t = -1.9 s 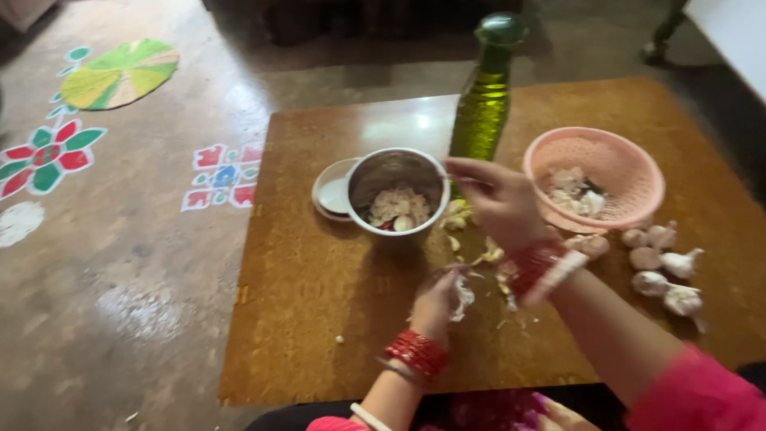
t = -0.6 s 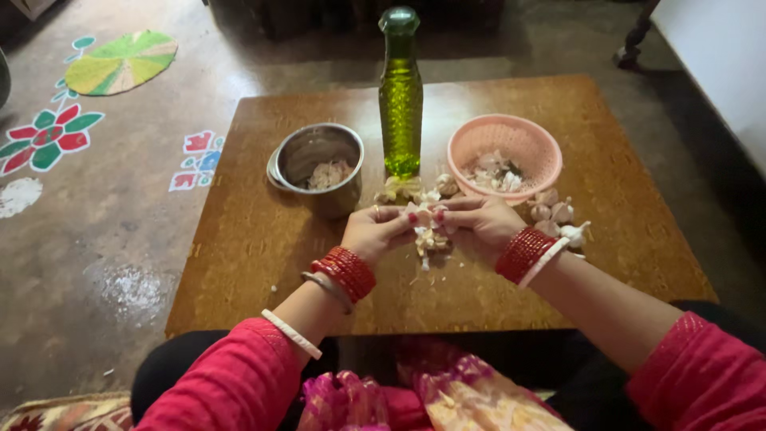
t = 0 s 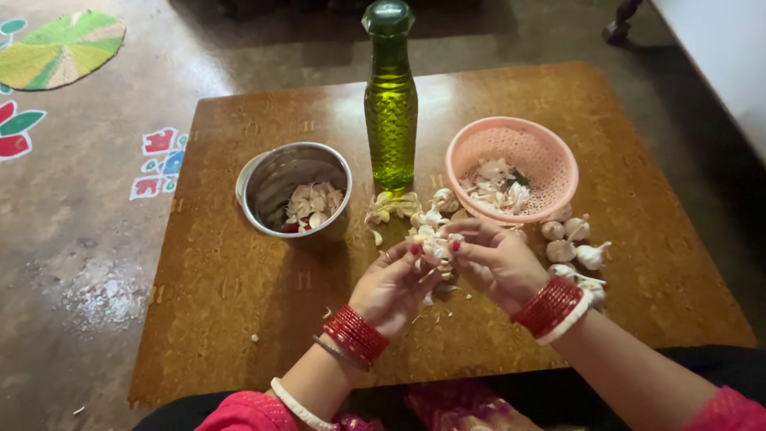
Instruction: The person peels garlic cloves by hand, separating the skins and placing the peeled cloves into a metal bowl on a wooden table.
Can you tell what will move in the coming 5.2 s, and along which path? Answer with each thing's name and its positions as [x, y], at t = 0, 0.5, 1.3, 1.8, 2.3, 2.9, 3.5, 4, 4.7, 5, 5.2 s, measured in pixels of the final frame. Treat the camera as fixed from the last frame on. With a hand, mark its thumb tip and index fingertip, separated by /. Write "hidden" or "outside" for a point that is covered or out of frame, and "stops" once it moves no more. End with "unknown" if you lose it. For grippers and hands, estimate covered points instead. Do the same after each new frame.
small garlic cluster: [433, 247] [421, 267] [416, 265] [414, 266] [385, 255] hidden hidden hidden hidden hidden hidden
garlic clove: hidden hidden hidden hidden hidden hidden hidden [436, 269] [431, 253] [423, 264] [419, 265]
left hand: [412, 251]/[418, 244] [407, 264]/[416, 257] [399, 261]/[406, 258] [397, 266]/[403, 262] [372, 256]/[389, 243] [367, 245]/[375, 238] [373, 248]/[370, 263] [382, 261]/[390, 264] [402, 263]/[407, 251] [412, 265]/[416, 253] [406, 264]/[407, 252]
right hand: [457, 242]/[450, 230] [433, 259]/[432, 250] [439, 250]/[430, 244] [432, 255]/[421, 250] [336, 142]/[321, 119] [451, 205]/[437, 209] [444, 257]/[457, 250] [436, 288]/[439, 264] [445, 258]/[439, 249] [432, 276]/[425, 266] [432, 276]/[420, 267]

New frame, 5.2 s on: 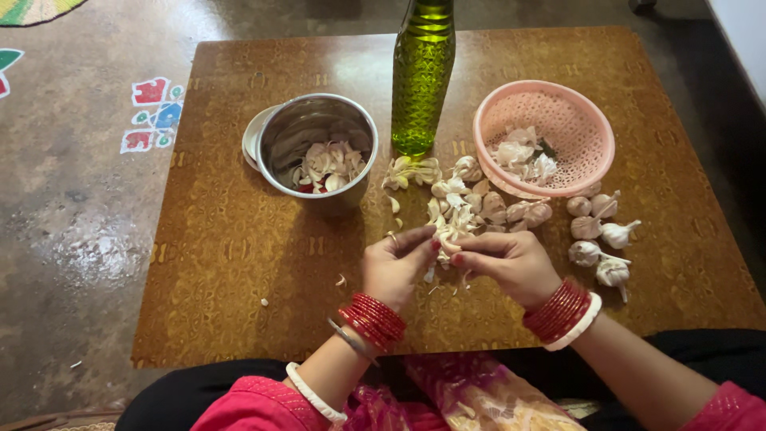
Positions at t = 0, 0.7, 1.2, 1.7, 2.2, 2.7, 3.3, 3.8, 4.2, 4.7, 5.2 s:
garlic clove: [448, 247] [451, 244] [461, 237] [459, 237] [465, 222] [330, 156] hidden hidden hidden hidden hidden
garlic clove: hidden hidden hidden hidden hidden hidden [436, 246] [421, 221] hidden hidden hidden
left hand: [433, 245]/[434, 231] [445, 252]/[443, 229] [450, 262]/[454, 251] [435, 254]/[438, 251] [443, 263]/[443, 271] [406, 243]/[407, 244] [416, 249]/[417, 243] [413, 235]/[419, 232] [406, 238]/[410, 228] [403, 244]/[419, 239] [392, 229]/[403, 225]
right hand: [463, 259]/[449, 249] [469, 253]/[454, 242] [472, 241]/[460, 232] [468, 247]/[459, 231] [484, 235]/[470, 226] [362, 154]/[355, 109] [456, 245]/[444, 230] [437, 230]/[424, 214] [404, 166]/[385, 146] [421, 256]/[413, 239] [545, 162]/[537, 146]

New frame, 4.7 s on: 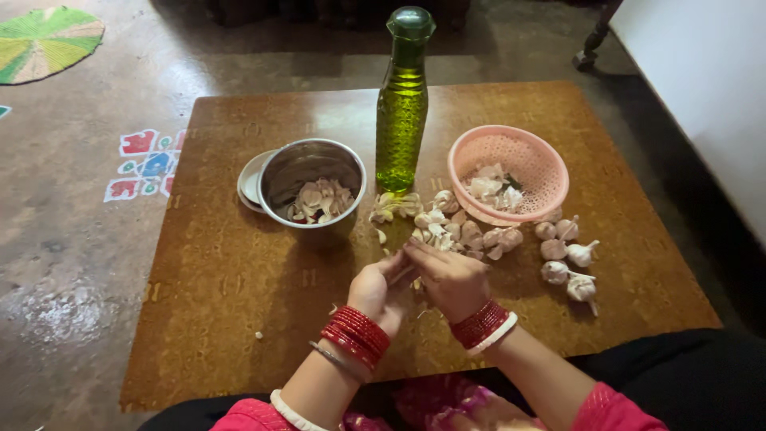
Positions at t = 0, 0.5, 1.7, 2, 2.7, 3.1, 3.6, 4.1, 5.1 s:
papery garlic bulb: hidden hidden [438, 251] [428, 256] [427, 249] [403, 271] [416, 270] [427, 245] [426, 249]
left hand: [399, 253]/[413, 248] [387, 240]/[397, 237] [427, 241]/[403, 225] [423, 242]/[422, 241] [421, 256]/[419, 235] [400, 259]/[407, 259] [405, 251]/[415, 249] [395, 240]/[413, 241] [414, 256]/[417, 250]
right hand: [417, 259]/[410, 244] [519, 178]/[510, 165] [455, 243]/[453, 235] [449, 243]/[442, 236] [453, 238]/[444, 235] [461, 211]/[454, 220] [406, 177]/[405, 163] [450, 254]/[445, 244] [468, 246]/[454, 235]

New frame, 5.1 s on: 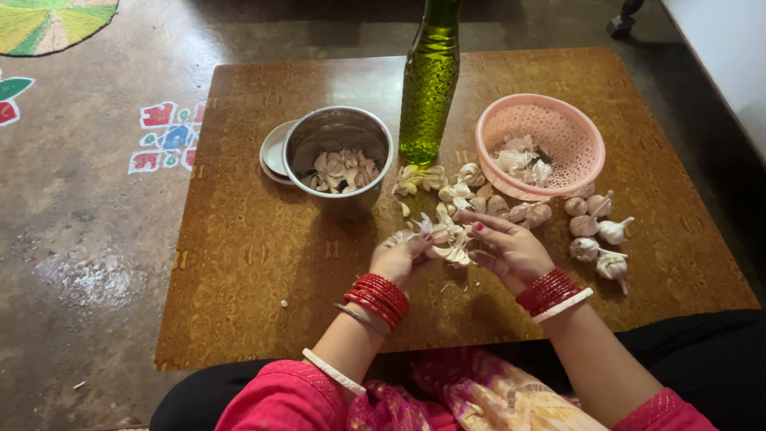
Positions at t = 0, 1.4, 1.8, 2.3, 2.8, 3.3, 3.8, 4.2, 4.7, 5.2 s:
papery garlic bulb: [438, 233] [432, 234] [417, 239] [418, 252] [404, 232] [381, 202] [369, 197] [365, 192] [416, 230] [425, 236]
garlic clove: hidden hidden [475, 218] [434, 184] [370, 143] [372, 159] [362, 167] hidden hidden hidden
left hand: [426, 240]/[429, 235] [418, 239]/[425, 230] [406, 243]/[411, 235] [408, 247]/[414, 240] [398, 221]/[400, 232] [362, 169]/[374, 168] [346, 166]/[354, 163] [343, 162]/[341, 161] [396, 193]/[410, 204] [409, 201]/[423, 219]
right hand: [482, 231]/[468, 220] [465, 231]/[455, 218] [489, 218]/[475, 208] [436, 198]/[421, 167] [373, 146]/[375, 127] [383, 154]/[376, 146] [372, 165]/[365, 159] [389, 137]/[383, 130] [541, 155]/[517, 138] [532, 160]/[530, 158]

